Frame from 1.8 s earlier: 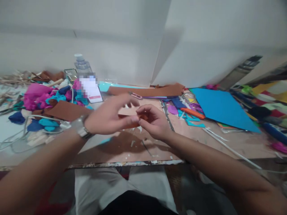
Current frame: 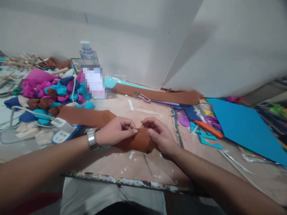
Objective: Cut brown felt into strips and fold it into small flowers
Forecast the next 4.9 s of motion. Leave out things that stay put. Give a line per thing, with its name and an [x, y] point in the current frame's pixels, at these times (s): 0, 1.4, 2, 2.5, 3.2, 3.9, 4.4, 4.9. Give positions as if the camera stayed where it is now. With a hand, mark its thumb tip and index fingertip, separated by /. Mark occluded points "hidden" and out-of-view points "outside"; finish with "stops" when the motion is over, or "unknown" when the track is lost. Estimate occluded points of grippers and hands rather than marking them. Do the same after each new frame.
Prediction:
left hand: [139, 131]/[134, 134] [139, 134]/[137, 138] [138, 134]/[137, 138] [138, 135]/[138, 139] [139, 137]/[139, 139] [138, 136]/[138, 139] [138, 138]/[136, 142] [138, 136]/[134, 142]
right hand: [146, 129]/[142, 122] [141, 135]/[139, 135] [141, 133]/[140, 134] [142, 135]/[140, 136] [143, 135]/[142, 137] [142, 136]/[142, 138] [142, 135]/[142, 139] [140, 134]/[140, 138]

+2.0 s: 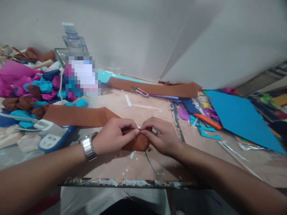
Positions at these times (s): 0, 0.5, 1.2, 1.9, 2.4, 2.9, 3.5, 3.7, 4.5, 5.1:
left hand: [139, 132]/[138, 136] [139, 133]/[138, 137] [140, 135]/[139, 136] [139, 134]/[138, 137] [139, 136]/[136, 141] [139, 134]/[134, 140] [139, 133]/[134, 139] [139, 134]/[135, 140] [139, 135]/[137, 139] [138, 139]/[137, 141]
right hand: [142, 131]/[141, 131] [143, 133]/[141, 134] [143, 133]/[143, 135] [143, 133]/[142, 136] [142, 133]/[143, 136] [140, 132]/[141, 135] [141, 130]/[141, 134] [140, 132]/[141, 135] [142, 134]/[141, 135] [142, 137]/[142, 139]

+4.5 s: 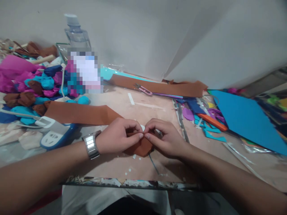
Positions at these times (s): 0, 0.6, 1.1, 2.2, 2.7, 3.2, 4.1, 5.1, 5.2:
left hand: [143, 135]/[141, 139] [142, 139]/[141, 141] [141, 137]/[140, 140] [142, 137]/[142, 139] [143, 138]/[140, 141] [144, 138]/[140, 141] [144, 133]/[138, 141] [143, 128]/[134, 140] [144, 129]/[135, 141]

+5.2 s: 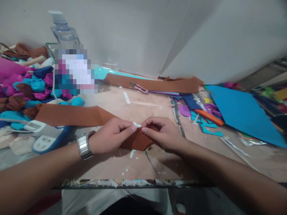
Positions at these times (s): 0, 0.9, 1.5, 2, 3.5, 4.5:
left hand: [139, 128]/[131, 140] [139, 132]/[135, 140] [134, 132]/[138, 135] [140, 130]/[135, 137] [138, 131]/[134, 134] [138, 132]/[136, 134]
right hand: [142, 129]/[141, 130] [141, 131]/[140, 130] [143, 131]/[140, 131] [143, 131]/[140, 132] [141, 130]/[139, 133] [140, 132]/[139, 136]

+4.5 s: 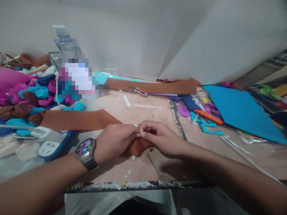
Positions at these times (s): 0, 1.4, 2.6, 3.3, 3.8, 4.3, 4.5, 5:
left hand: [139, 134]/[137, 136] [140, 141]/[137, 145] [139, 134]/[138, 141] [139, 135]/[137, 142] [137, 138]/[138, 141] [134, 140]/[137, 141] [141, 134]/[136, 141] [139, 133]/[138, 139]

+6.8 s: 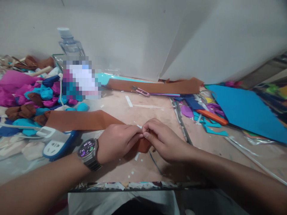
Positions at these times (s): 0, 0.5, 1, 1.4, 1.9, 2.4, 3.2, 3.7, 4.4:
long brown felt strip: [100, 119] [100, 120] [100, 120] [99, 120] [100, 120] [99, 120] [99, 122] [99, 123] [98, 126]
left hand: [141, 136]/[139, 135] [141, 136]/[139, 136] [141, 135]/[137, 140] [142, 140]/[140, 142] [141, 135]/[138, 139] [143, 138]/[140, 141] [140, 131]/[137, 140] [141, 136]/[136, 144] [142, 137]/[135, 146]
right hand: [144, 133]/[144, 137] [145, 134]/[144, 138] [145, 137]/[144, 140] [146, 139]/[148, 142] [147, 131]/[144, 136] [146, 135]/[146, 139] [148, 129]/[148, 131] [144, 134]/[142, 135] [146, 134]/[148, 137]

